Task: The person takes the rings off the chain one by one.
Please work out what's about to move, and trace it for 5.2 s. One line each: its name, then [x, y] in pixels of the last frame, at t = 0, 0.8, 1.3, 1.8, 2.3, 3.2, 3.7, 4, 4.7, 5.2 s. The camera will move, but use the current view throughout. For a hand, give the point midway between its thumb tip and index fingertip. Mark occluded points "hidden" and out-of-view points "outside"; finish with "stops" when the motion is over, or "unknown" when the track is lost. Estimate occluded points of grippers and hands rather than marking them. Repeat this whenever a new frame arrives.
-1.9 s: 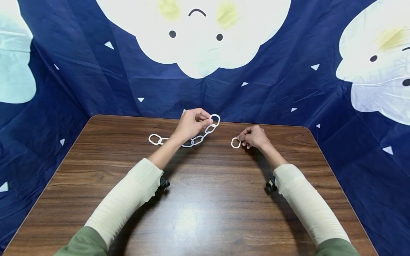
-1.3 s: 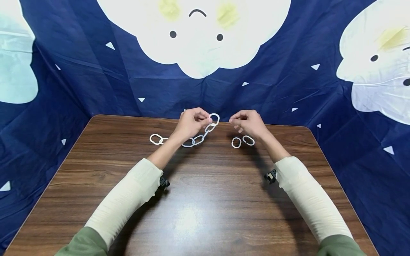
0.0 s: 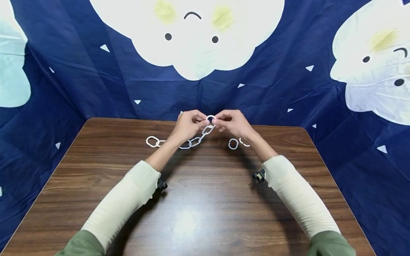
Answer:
white plastic ring: [211, 121] [211, 120] [213, 119] [213, 118] [214, 119] [216, 125] [217, 127] [218, 127] [219, 130] [220, 132]
left hand: [202, 121] [202, 125] [203, 129] [203, 128] [202, 126] stops
right hand: [207, 121] [208, 120] [210, 118] [210, 118] [211, 119] [212, 121] [213, 124] [213, 124] [215, 127] [214, 128]

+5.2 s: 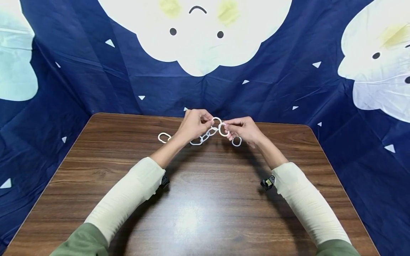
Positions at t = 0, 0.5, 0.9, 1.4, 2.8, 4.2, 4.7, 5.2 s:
white plastic ring: [224, 129] [225, 132] [223, 133] [222, 133] [222, 130] [239, 128] stops
right hand: [218, 125] [217, 128] [214, 129] [214, 128] [217, 124] [239, 128] [242, 129] [239, 121]

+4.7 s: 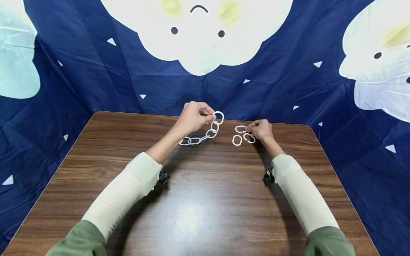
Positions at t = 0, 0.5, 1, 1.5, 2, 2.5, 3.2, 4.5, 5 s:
left hand: [209, 116] [209, 115] [208, 115] [209, 115] [210, 117] [210, 117] [210, 119] [211, 128] [209, 125]
right hand: [242, 129] [239, 121] [232, 110] [223, 111] [215, 114] stops

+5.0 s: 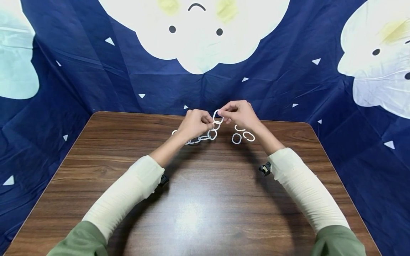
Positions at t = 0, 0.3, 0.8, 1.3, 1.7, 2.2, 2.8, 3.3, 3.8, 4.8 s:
white plastic ring: [218, 117] [219, 117] [221, 121] [220, 125] [219, 126] [217, 125] [216, 124] [217, 124] [223, 124] [240, 124]
left hand: [208, 124] [208, 123] [207, 120] [205, 118] stops
right hand: [214, 112] [215, 112] [214, 115] [212, 121] [212, 122] [212, 119] [211, 118] [212, 119] [218, 117] [240, 121]

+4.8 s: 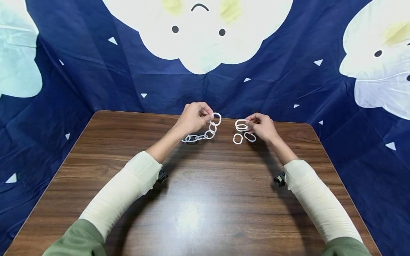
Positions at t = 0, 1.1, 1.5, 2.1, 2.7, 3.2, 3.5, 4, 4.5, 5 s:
white plastic ring: [242, 124] [259, 131] stops
right hand: [242, 122] [260, 131] [258, 133] [258, 131] [248, 124] [239, 121] [234, 120] [224, 120] [217, 122] [214, 123]

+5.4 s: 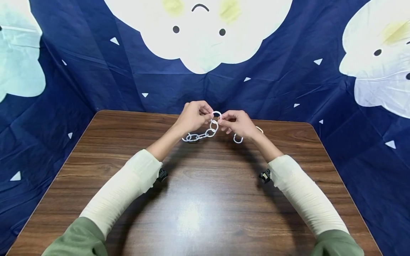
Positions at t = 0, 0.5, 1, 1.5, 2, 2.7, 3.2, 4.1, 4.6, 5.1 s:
left hand: [207, 115] [207, 114] [208, 114] [207, 114] [205, 116] [208, 122] [211, 125] [211, 128] [209, 127] [206, 125]

